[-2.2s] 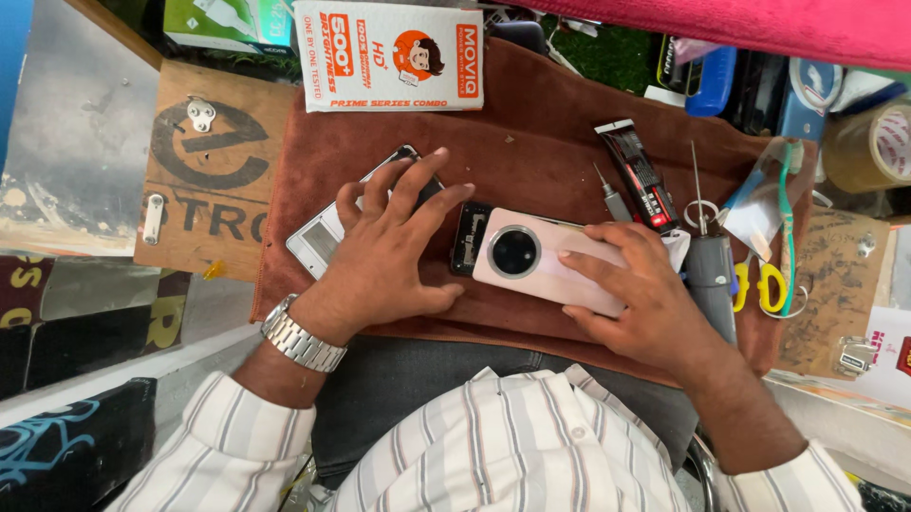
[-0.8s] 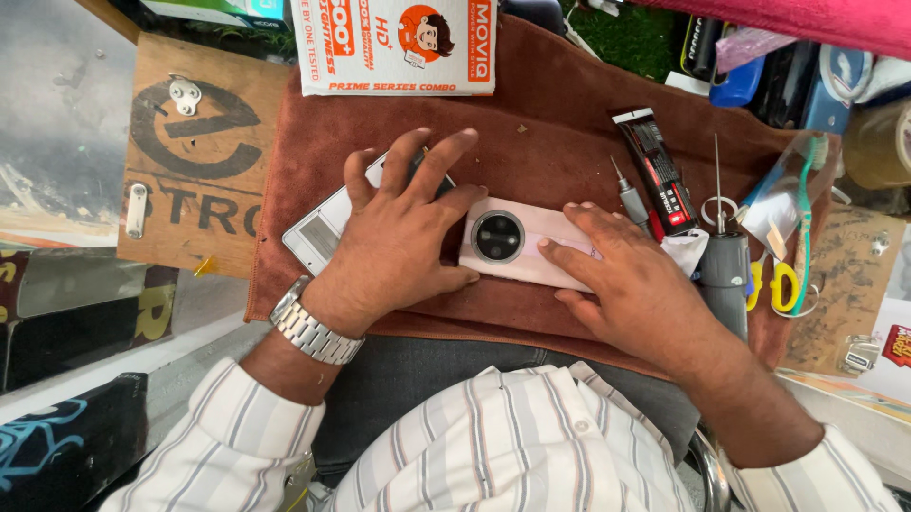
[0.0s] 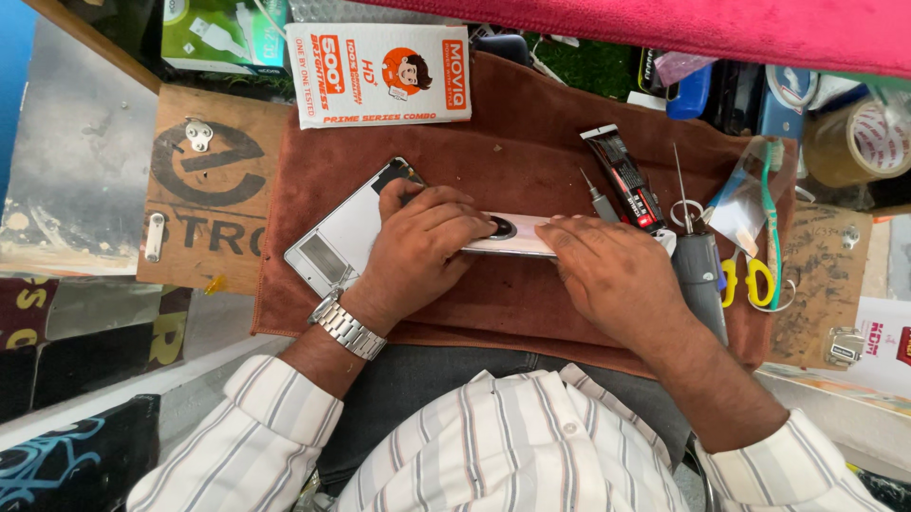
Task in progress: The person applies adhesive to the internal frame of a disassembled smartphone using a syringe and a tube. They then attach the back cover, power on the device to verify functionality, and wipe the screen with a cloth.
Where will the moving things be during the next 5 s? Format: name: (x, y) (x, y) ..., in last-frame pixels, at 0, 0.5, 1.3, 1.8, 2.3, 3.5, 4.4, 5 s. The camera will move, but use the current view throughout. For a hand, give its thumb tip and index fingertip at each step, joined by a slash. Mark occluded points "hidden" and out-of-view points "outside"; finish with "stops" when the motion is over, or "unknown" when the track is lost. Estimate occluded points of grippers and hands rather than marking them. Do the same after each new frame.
pink-backed smartphone with MOVIQ screen film: (521, 236) (522, 241) (556, 242) (538, 203) (546, 215) stops
left hand: (468, 249)/(487, 232) (473, 258)/(494, 234) (541, 211)/(549, 199) (493, 165)/(562, 178) (495, 171)/(571, 190) (495, 170)/(576, 194) (493, 174)/(565, 198) (495, 171)/(573, 191)
right hand: (561, 258)/(547, 229) (571, 255)/(547, 232) (574, 270)/(605, 225) (562, 214)/(591, 175) (516, 297)/(540, 253) (564, 259)/(605, 199) (516, 290)/(541, 228) (557, 272)/(598, 231)

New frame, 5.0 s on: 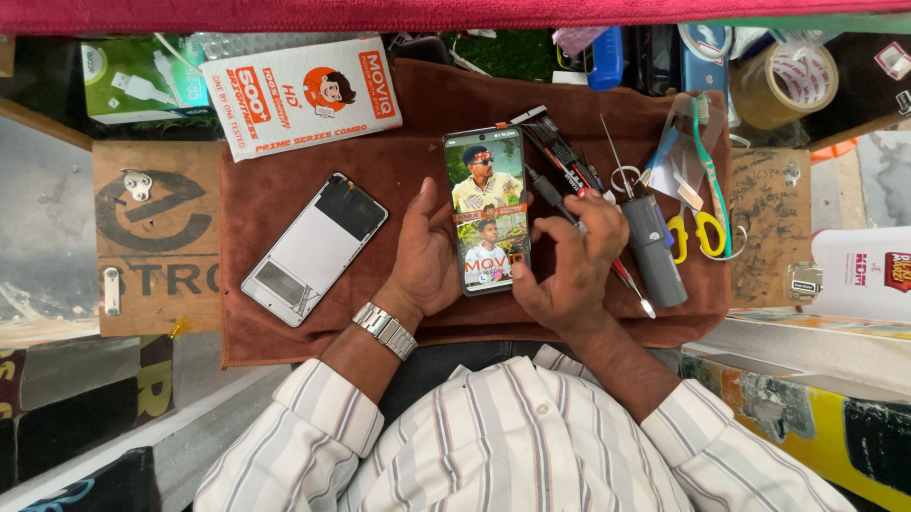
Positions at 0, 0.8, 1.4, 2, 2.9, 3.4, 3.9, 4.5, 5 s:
left hand: (425, 178)/(507, 183) (418, 176)/(497, 179) (418, 177)/(501, 180) (420, 176)/(501, 179) (418, 173)/(504, 176) (422, 177)/(499, 179) (443, 189)/(503, 192) (436, 183)/(504, 188) (436, 184)/(505, 187)
right hand: (504, 265)/(535, 218) (489, 279)/(518, 234) (502, 279)/(525, 234) (491, 276)/(514, 228) (510, 282)/(529, 258) (504, 281)/(524, 240) (466, 290)/(474, 220) (480, 308)/(487, 258) (476, 287)/(492, 230)

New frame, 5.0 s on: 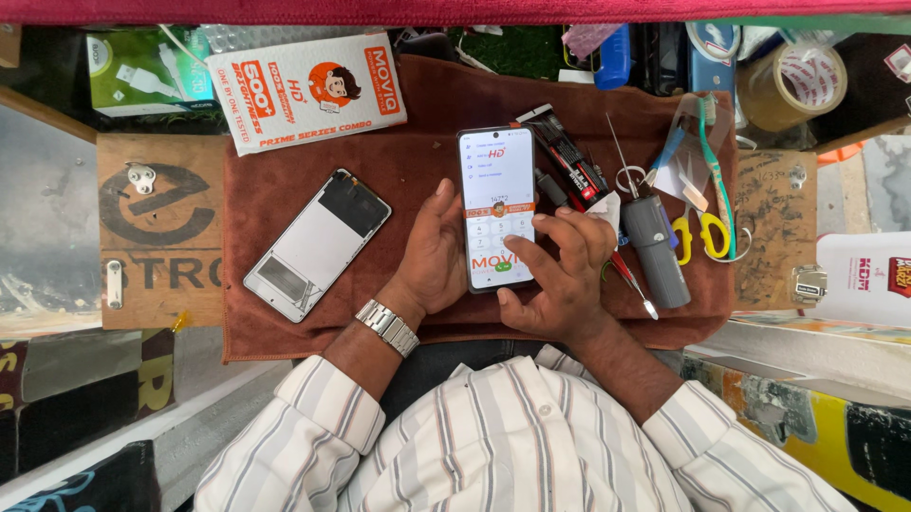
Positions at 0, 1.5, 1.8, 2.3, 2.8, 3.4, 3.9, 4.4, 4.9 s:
pink-backed smartphone with MOVIQ screen film: (498, 209) (500, 210) (499, 211) (497, 212) (493, 212) (480, 211) (479, 221) (466, 224) (466, 224)
small white wiping cloth: (606, 212) hidden hidden hidden hidden hidden (637, 213) (603, 286) (549, 274)
left hand: (442, 180)/(511, 185) (443, 183)/(508, 186) (443, 183)/(508, 186) (441, 182)/(509, 185) (444, 181)/(515, 181) (432, 172)/(517, 179) (484, 226)/(475, 198) (565, 289)/(567, 267) (539, 277)/(521, 278)
right hand: (481, 284)/(498, 228) (502, 263)/(531, 197) (504, 263)/(531, 197) (504, 263)/(536, 197) (509, 264)/(538, 200) (548, 246)/(585, 200) (627, 230)/(642, 222) (612, 269)/(613, 257) outside

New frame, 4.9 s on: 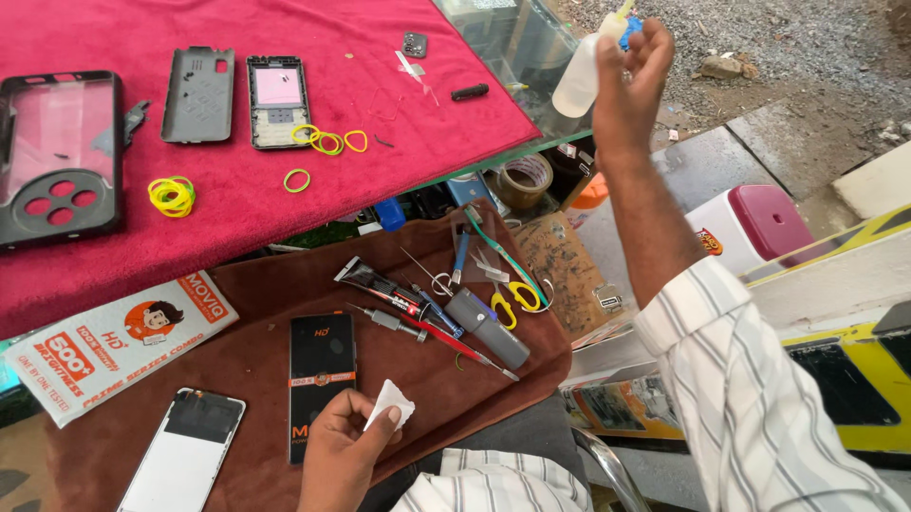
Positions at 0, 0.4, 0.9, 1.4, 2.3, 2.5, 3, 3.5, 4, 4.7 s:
small white wiping cloth: (390, 408) (390, 414) (396, 414) (378, 416) (368, 431) (369, 430) (366, 424) (374, 419) (373, 428) (435, 416)
translucent squeeze bottle with needle tip: (587, 71) (582, 74) (563, 63) (569, 93) (424, 371) (437, 365) (430, 369) (536, 113) hidden hidden
left hand: (394, 410)/(381, 419) (393, 411)/(392, 409) (401, 420)/(387, 403) (384, 419)/(384, 390) (389, 443)/(378, 400) (388, 442)/(377, 399) (386, 440)/(372, 396) (393, 435)/(378, 390) (386, 448)/(369, 393) (336, 397)/(287, 364)
right hand: (605, 34)/(645, 10) outside (527, 52)/(530, 56) (546, 104)/(576, 73) (468, 349)/(427, 347) (478, 341)/(440, 337) (445, 371)/(443, 322) (533, 117)/(582, 78) (399, 408)/(373, 404) (446, 406)/(436, 403)

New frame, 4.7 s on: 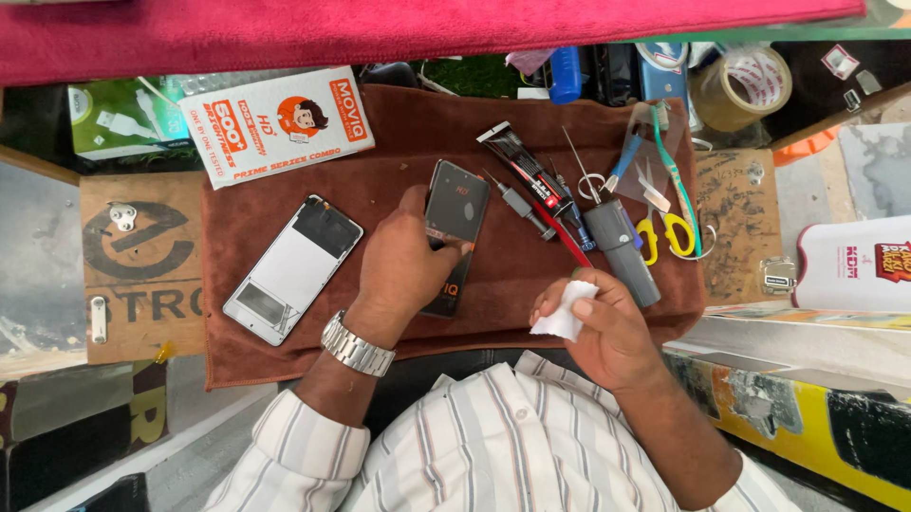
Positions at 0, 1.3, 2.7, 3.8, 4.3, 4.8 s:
pink-backed smartphone with MOVIQ screen film: (450, 239) (488, 316) (469, 279) (481, 289) (488, 309) (487, 314)
small white wiping cloth: (565, 311) (553, 243) (519, 343) (534, 321) (532, 323) (541, 292)
left hand: (466, 247)/(433, 194) (497, 304)/(505, 247) (475, 266)/(478, 232) (494, 302)/(488, 230) (494, 313)/(506, 245) (491, 316)/(508, 252)
right hand: (582, 307)/(571, 299) (553, 253)/(556, 238) (518, 354)/(521, 336) (527, 326)/(531, 312) (528, 318)/(531, 304) (544, 292)/(543, 282)

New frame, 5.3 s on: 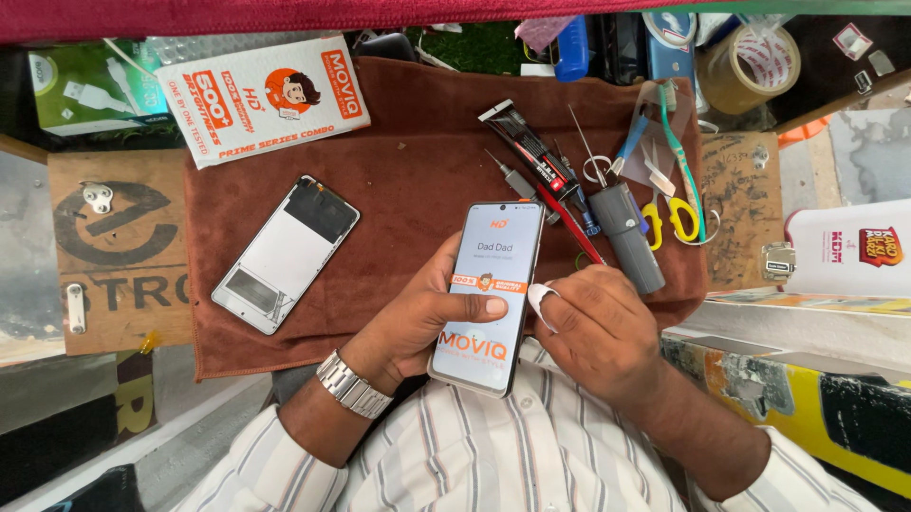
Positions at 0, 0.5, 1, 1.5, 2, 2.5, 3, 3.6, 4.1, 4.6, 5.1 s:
pink-backed smartphone with MOVIQ screen film: (487, 296) (488, 297) (476, 280) (480, 284) (480, 285) (486, 289) (482, 289) (483, 286) (479, 283) (479, 281) (470, 265)
small white wiping cloth: (541, 302) (541, 297) (520, 337) (529, 303) (524, 324) (535, 291) (528, 325) (534, 300) (532, 312) (529, 305) (513, 368)
left hand: (502, 307)/(505, 233) (501, 305)/(503, 234) (492, 289)/(493, 228) (490, 290)/(491, 228) (491, 288)/(501, 236) (492, 292)/(506, 245) (494, 290)/(504, 245) (492, 288)/(495, 240) (491, 286)/(495, 241) (492, 283)/(495, 236) (480, 267)/(480, 229)
right hand: (541, 311)/(542, 296) (541, 312)/(542, 297) (526, 331)/(527, 320) (528, 316)/(529, 305) (526, 318)/(524, 311) (537, 309)/(536, 299) (531, 331)/(528, 315) (536, 311)/(534, 297) (534, 325)/(536, 310) (534, 315)/(534, 300) (521, 372)/(521, 355)

